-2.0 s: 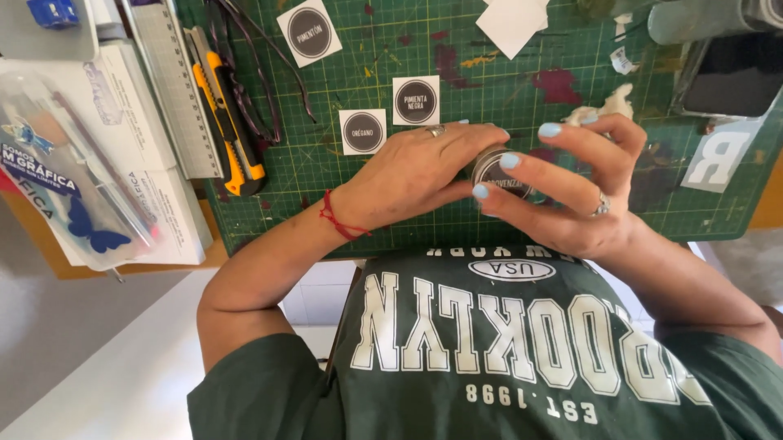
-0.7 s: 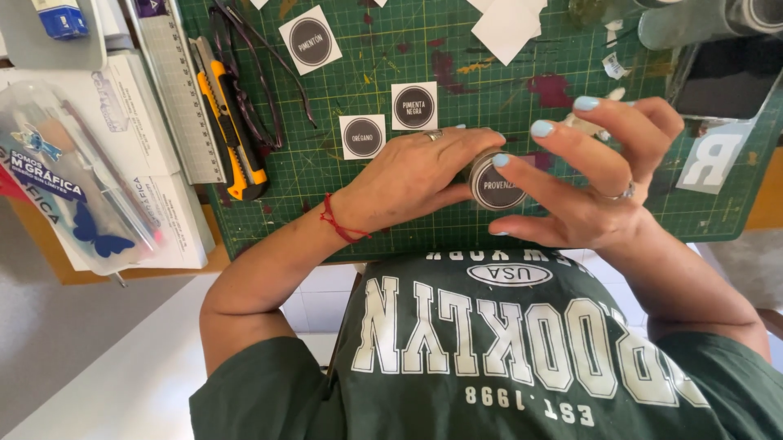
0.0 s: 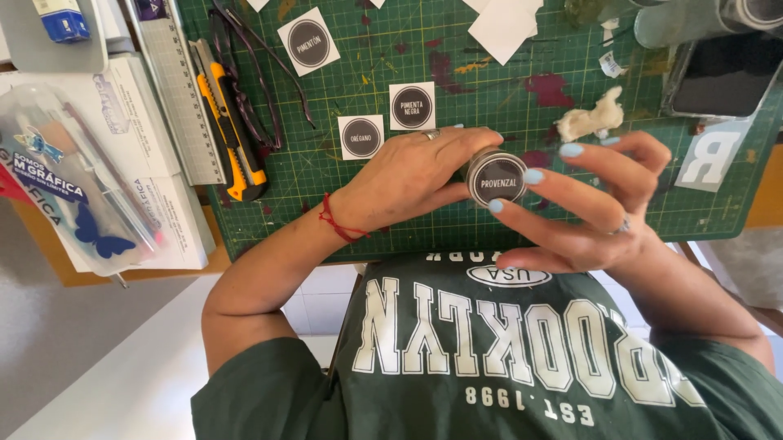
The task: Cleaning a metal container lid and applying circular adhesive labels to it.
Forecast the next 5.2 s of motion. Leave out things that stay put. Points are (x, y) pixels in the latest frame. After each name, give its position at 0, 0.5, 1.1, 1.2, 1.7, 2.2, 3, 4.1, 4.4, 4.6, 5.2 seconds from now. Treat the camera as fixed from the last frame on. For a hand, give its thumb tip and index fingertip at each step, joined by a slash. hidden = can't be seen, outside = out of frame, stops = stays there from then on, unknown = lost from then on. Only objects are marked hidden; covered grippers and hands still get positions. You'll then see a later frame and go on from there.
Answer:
right hand: (502, 268)/(499, 203) (522, 237)/(516, 164) (518, 242)/(519, 163) (524, 251)/(524, 178) (483, 260)/(476, 190) (514, 267)/(510, 188) (494, 253)/(481, 167) (491, 270)/(478, 195) (522, 251)/(506, 167) (478, 279)/(455, 193) (469, 295)/(473, 214)

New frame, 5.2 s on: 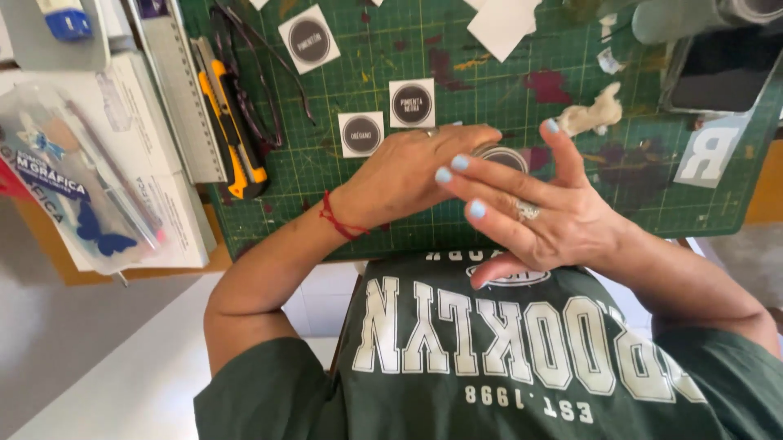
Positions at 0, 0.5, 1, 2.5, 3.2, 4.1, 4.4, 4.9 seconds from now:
right hand: (470, 289)/(475, 206) (481, 298)/(490, 189) (493, 308)/(515, 207) (527, 263)/(572, 142) (509, 177)/(499, 147) (542, 132)/(505, 112) (524, 159)/(503, 155) (523, 154)/(481, 169)

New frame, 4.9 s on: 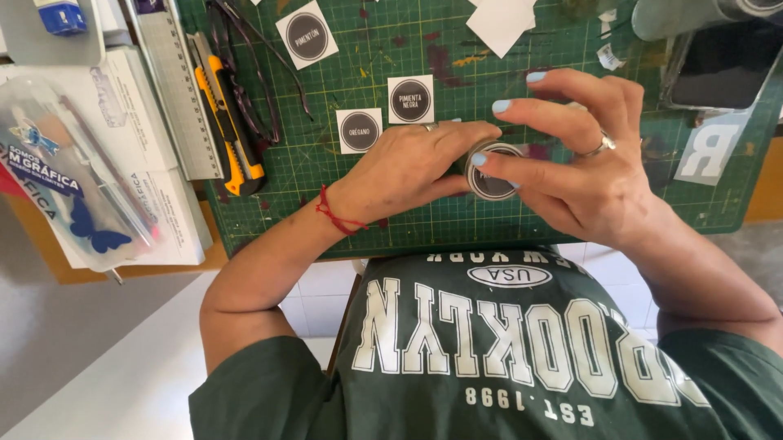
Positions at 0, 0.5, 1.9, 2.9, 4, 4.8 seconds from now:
right hand: (521, 149)/(479, 165) (496, 165)/(480, 182) (519, 230)/(477, 183) (511, 257)/(478, 176) (483, 265)/(467, 185) (502, 241)/(465, 184)

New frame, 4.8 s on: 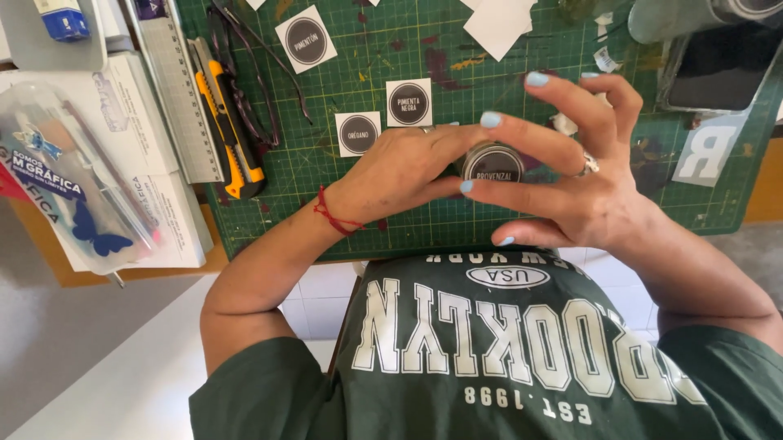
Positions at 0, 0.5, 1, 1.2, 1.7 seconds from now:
right hand: (500, 242)/(464, 185) (506, 231)/(477, 164) (539, 255)/(515, 174) (531, 278)/(509, 192) (515, 242)/(486, 159)

